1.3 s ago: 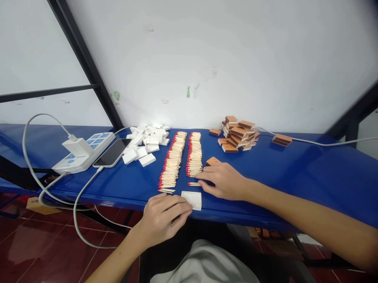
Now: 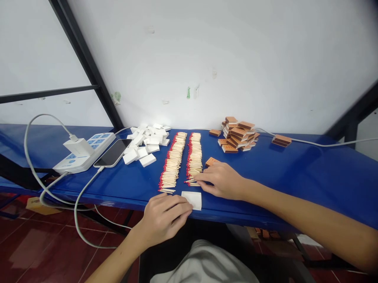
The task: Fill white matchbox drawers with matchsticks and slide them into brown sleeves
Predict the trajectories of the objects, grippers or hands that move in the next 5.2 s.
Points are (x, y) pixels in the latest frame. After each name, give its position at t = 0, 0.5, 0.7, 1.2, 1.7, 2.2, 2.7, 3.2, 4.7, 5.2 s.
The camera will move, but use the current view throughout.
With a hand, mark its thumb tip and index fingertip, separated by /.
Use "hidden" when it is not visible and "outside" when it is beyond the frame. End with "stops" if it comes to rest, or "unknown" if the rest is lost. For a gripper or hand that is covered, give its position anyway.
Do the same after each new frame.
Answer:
left hand: (187, 208)/(191, 210) (187, 209)/(191, 210) (187, 209)/(191, 210) (187, 209)/(191, 209) (187, 209)/(192, 209) (184, 208)/(189, 209) (182, 208)/(187, 197) (180, 205)/(186, 197) (187, 213)/(192, 201) (188, 213)/(192, 201)
right hand: (199, 181)/(198, 184) (199, 183)/(197, 185) (200, 184)/(200, 187) (201, 183)/(202, 188) (202, 185)/(200, 189) (201, 187)/(197, 189) (202, 189)/(195, 188) (207, 188)/(192, 187) (203, 186)/(193, 182) (203, 187)/(192, 184)

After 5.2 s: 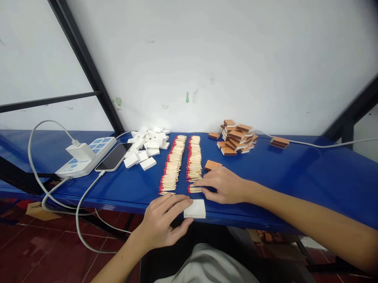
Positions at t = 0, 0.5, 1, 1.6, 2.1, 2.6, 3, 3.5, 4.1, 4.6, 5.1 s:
right hand: (202, 189)/(192, 187) (202, 188)/(194, 186) (202, 187)/(196, 186) (201, 186)/(196, 185) (201, 188)/(193, 184) (201, 187)/(195, 185) (201, 188)/(196, 187) (200, 187)/(195, 184) (199, 192)/(198, 191) stops

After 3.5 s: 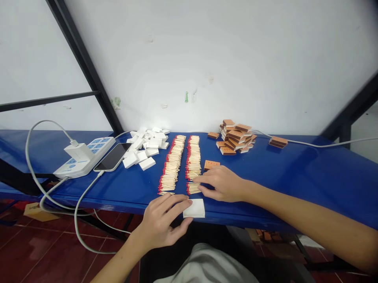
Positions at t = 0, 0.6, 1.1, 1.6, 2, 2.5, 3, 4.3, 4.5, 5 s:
right hand: (199, 187)/(194, 184) (198, 192)/(197, 191) (199, 192)/(198, 192) (198, 191)/(196, 190) (198, 191)/(195, 191) (197, 191)/(195, 191) (199, 189)/(196, 191) (197, 192)/(189, 189) (196, 192)/(191, 192) (197, 189)/(195, 190)

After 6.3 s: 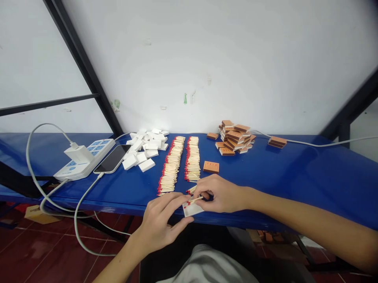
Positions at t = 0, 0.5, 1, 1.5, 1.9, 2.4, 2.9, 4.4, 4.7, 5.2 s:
bunch of red-tipped matchsticks: (194, 200) (193, 201) (193, 207) (192, 210) (194, 210) (195, 217) (195, 217) (189, 210) stops
small bunch of red-tipped matchsticks: (192, 189) (192, 189) (192, 189) (192, 189) (192, 189) (194, 190) (195, 191) (188, 206) (189, 208) (189, 210)
left hand: (189, 215)/(189, 199) (189, 215)/(190, 200) (189, 214)/(190, 202) (188, 214)/(190, 203) (188, 214)/(190, 209) (190, 220)/(191, 214) (190, 219)/(192, 210) (184, 211)/(187, 202) (184, 212)/(189, 202) (184, 211)/(189, 205)
right hand: (200, 203)/(199, 207) (196, 205)/(192, 206) (199, 204)/(197, 206) (199, 206)/(200, 210) (200, 193)/(200, 199) (199, 192)/(193, 192) (198, 192)/(198, 193) (193, 203)/(192, 205) (195, 205)/(192, 206) (197, 208)/(196, 213)

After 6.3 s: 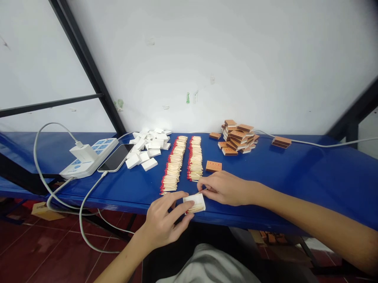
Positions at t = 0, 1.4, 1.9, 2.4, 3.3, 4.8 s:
single matchstick: (199, 192) (192, 204) hidden hidden hidden hidden
right hand: (204, 193)/(203, 195) (196, 203)/(196, 205) (200, 205)/(198, 208) (205, 191)/(200, 194) (201, 183)/(197, 183) (202, 186)/(199, 187)

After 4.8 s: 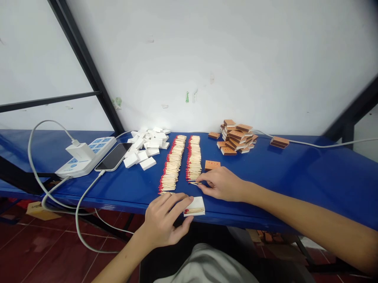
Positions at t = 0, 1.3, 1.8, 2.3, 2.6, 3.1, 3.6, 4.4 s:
right hand: (201, 186)/(198, 187) (200, 186)/(196, 188) (200, 183)/(196, 184) (200, 176)/(199, 174) (200, 177)/(198, 178) (199, 176)/(197, 171) (198, 180)/(198, 181) (201, 184)/(201, 187)

